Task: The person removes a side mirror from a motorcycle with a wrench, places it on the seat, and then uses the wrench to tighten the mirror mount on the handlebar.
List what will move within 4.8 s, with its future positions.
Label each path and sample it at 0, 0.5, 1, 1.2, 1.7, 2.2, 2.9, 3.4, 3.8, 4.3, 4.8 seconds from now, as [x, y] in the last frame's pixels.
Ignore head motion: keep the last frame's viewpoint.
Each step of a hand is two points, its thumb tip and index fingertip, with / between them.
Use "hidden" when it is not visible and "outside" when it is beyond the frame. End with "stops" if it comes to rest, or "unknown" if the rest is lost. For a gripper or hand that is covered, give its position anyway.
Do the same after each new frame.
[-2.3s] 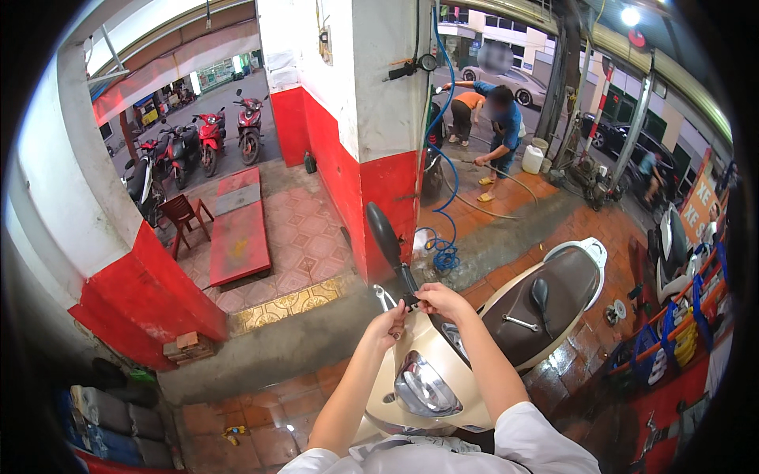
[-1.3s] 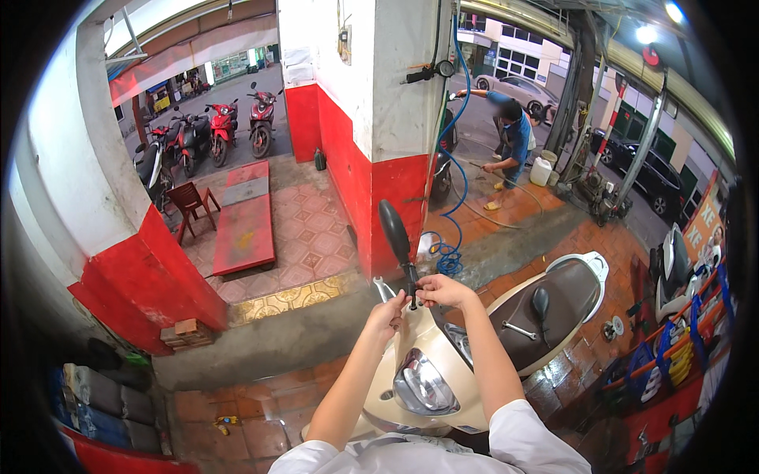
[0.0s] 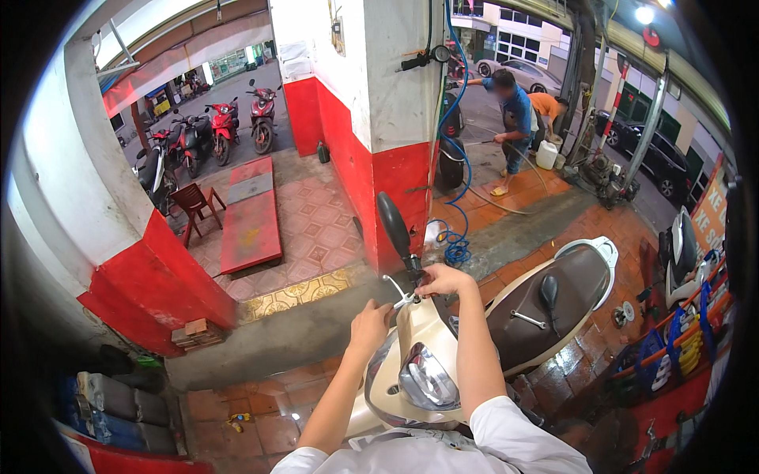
silver combination wrench: [395, 307] [397, 310] [400, 312] [401, 311] [404, 310] [411, 306] [405, 307] [402, 312] [407, 316] stops
left hand: [392, 313]/[391, 309] [392, 316]/[392, 313] [399, 319]/[396, 315] [405, 321]/[401, 317] [413, 316]/[407, 315] [416, 313]/[404, 319] [414, 311]/[403, 319] [407, 310]/[407, 325] [403, 317]/[399, 332] stops
right hand: [417, 294]/[414, 284] [411, 295]/[415, 299] [411, 295]/[415, 298] [410, 295]/[415, 297] [409, 294]/[415, 294] [403, 271]/[406, 269] [396, 251]/[394, 267] stops

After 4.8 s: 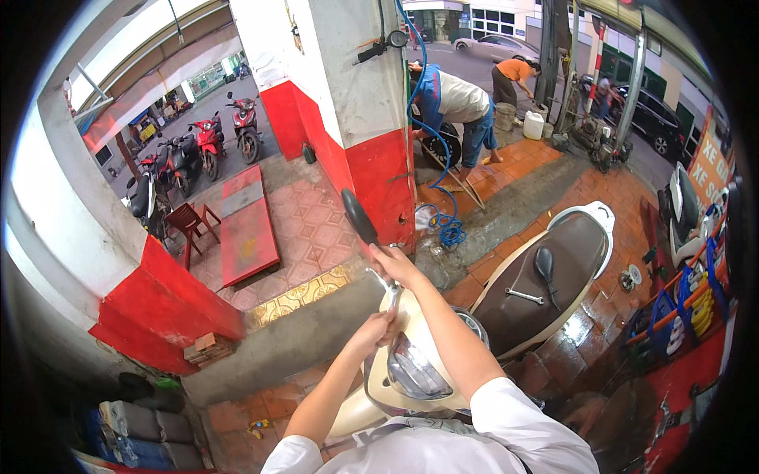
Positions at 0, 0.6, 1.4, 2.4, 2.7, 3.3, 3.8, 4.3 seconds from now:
black side mirror: [359, 218] [363, 216] [364, 217] [362, 217] [362, 218] [360, 217] [354, 224] [348, 232]
silver combination wrench: [393, 303] [395, 303] [394, 304] [379, 291] [379, 285] [385, 284] [384, 291] [383, 295]
left hand: [390, 305]/[389, 322] [393, 301]/[385, 319] [387, 306]/[387, 319] [381, 292]/[373, 289] [380, 289]/[372, 283] [386, 289]/[385, 279] [384, 296]/[377, 290] [383, 302]/[374, 297]
right hand: [372, 244]/[375, 263] [376, 243]/[379, 265] [374, 252]/[376, 267] [372, 258]/[376, 270] [371, 258]/[375, 270] [371, 256]/[376, 272] [361, 257]/[376, 273] [357, 266]/[366, 276]

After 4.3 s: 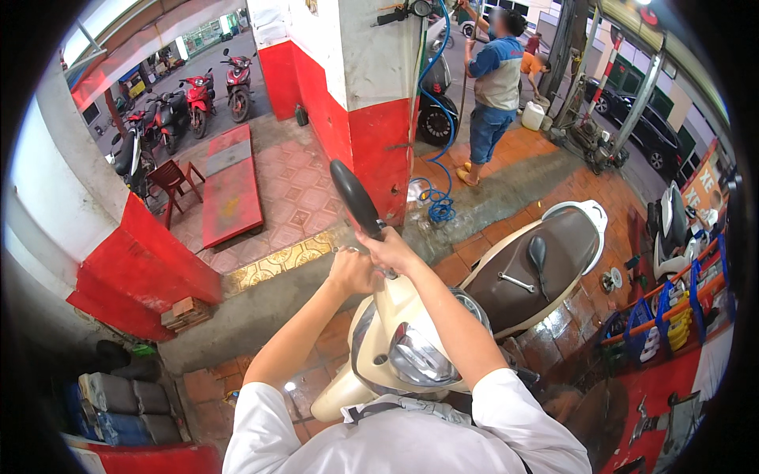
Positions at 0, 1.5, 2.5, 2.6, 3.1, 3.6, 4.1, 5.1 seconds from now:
black side mirror: [355, 197] [336, 220] [346, 208] [343, 208] [352, 204] [352, 204] [352, 204] [340, 218]
silver combination wrench: [379, 268] [371, 275] [370, 268] [367, 270] [372, 263] [379, 260] [391, 241] [413, 257]
left hand: [380, 276]/[370, 269] [382, 287]/[353, 279] [381, 281]/[357, 240] [377, 277]/[350, 238] [399, 280]/[384, 272] [401, 276]/[387, 269] [399, 283]/[384, 272] [391, 270]/[380, 263]
right hand: [358, 235]/[366, 246] [352, 237]/[362, 251] [344, 231]/[334, 239] [343, 236]/[332, 238] [329, 233]/[338, 243] [351, 220]/[357, 229] [397, 197]/[396, 205] [444, 212]/[437, 223]

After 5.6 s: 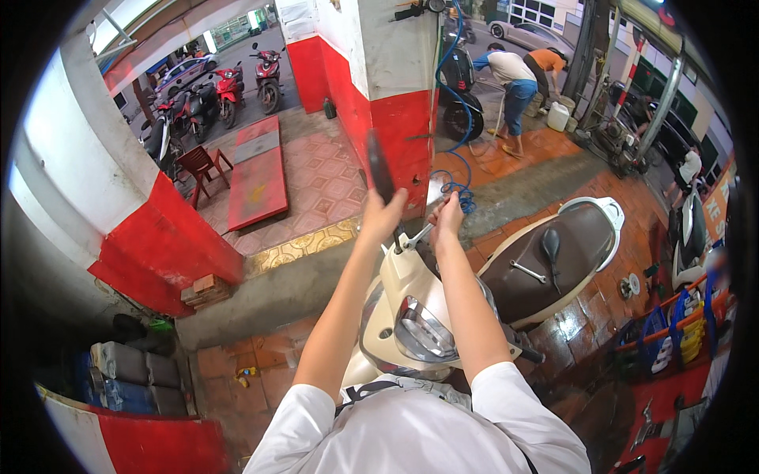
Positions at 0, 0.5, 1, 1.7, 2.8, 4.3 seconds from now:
black side mirror: [378, 166] [359, 283] [449, 194] [491, 229] [369, 293] [471, 244]
left hand: [406, 190]/[395, 188] [397, 247]/[389, 242] [434, 228]/[420, 220] [459, 234]/[451, 226] [401, 256]/[395, 251] [442, 249]/[431, 240]
right hand: [455, 191]/[446, 200] [458, 193]/[449, 201] [450, 194]/[440, 200] [471, 199]/[465, 206] [444, 199]/[439, 206] [441, 199]/[437, 208]

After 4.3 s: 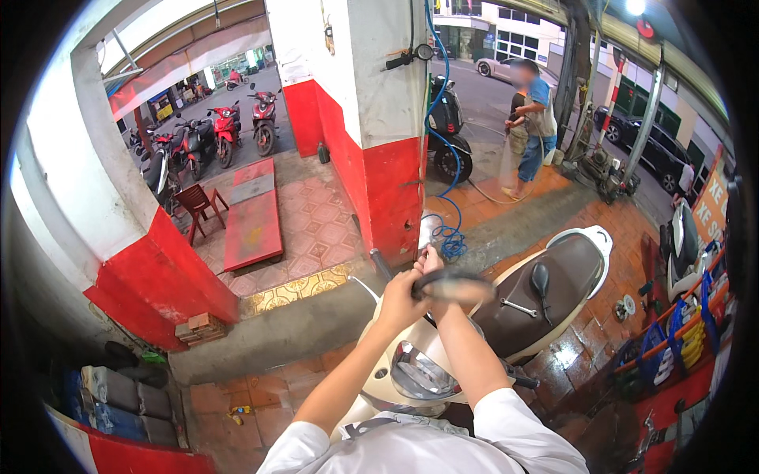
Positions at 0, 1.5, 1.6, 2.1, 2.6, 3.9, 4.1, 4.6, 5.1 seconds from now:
black side mirror: [454, 288] [454, 304] [448, 323] [391, 356] [304, 314] [479, 285] [572, 293] [567, 297] [556, 278]
silver combination wrench: hidden [415, 275] [413, 281] [408, 287] [410, 286] [530, 376] [588, 371] [552, 352] [534, 323]
left hand: [430, 292]/[420, 284] [425, 294]/[418, 294] [424, 300]/[417, 302] [398, 302]/[394, 309] [344, 284]/[356, 306] [471, 371]/[485, 362] [492, 364]/[491, 360] [542, 335]/[536, 331] [519, 322]/[514, 320]
right hand: [428, 244]/[425, 252] [425, 243]/[421, 252] [426, 245]/[422, 253] [424, 244]/[419, 252] [425, 244]/[420, 252] [506, 365]/[495, 360] [579, 355]/[570, 350] [570, 319]/[563, 319] [544, 294]/[540, 298]

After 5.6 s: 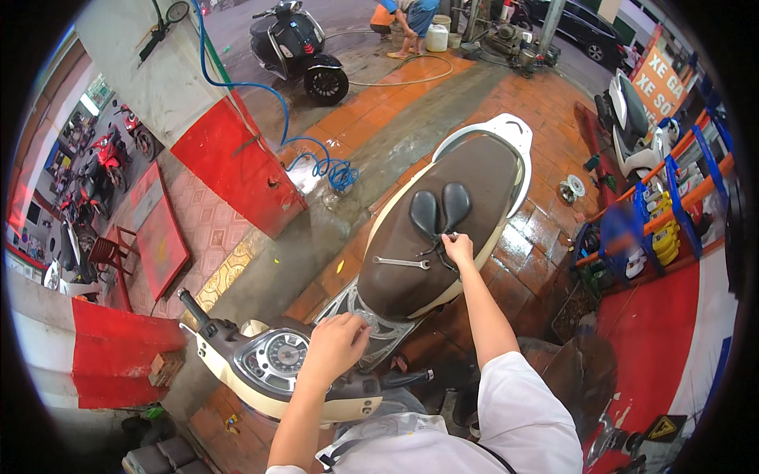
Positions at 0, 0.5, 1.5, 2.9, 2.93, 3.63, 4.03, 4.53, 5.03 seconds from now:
silver combination wrench: [453, 238] [492, 360] outside [416, 234] [415, 234] [414, 240] stops
silver combination wrench: [401, 262] [401, 262] [401, 262] [401, 262] [401, 262] [393, 258] [397, 261] [433, 328] [408, 385]
left hand: [369, 331]/[361, 330] [409, 381]/[408, 375] outside/[391, 469] [338, 338]/[334, 338] [338, 339]/[334, 339] [339, 341]/[335, 340] [340, 341]/[335, 341] [357, 366]/[356, 361] [357, 379]/[350, 377]
right hand: [445, 235]/[450, 240] [476, 331]/[464, 327] outside [421, 251]/[423, 243] [421, 251]/[423, 243] [406, 266]/[412, 260] [402, 271]/[404, 271] [447, 324]/[442, 332] [418, 366]/[423, 356]

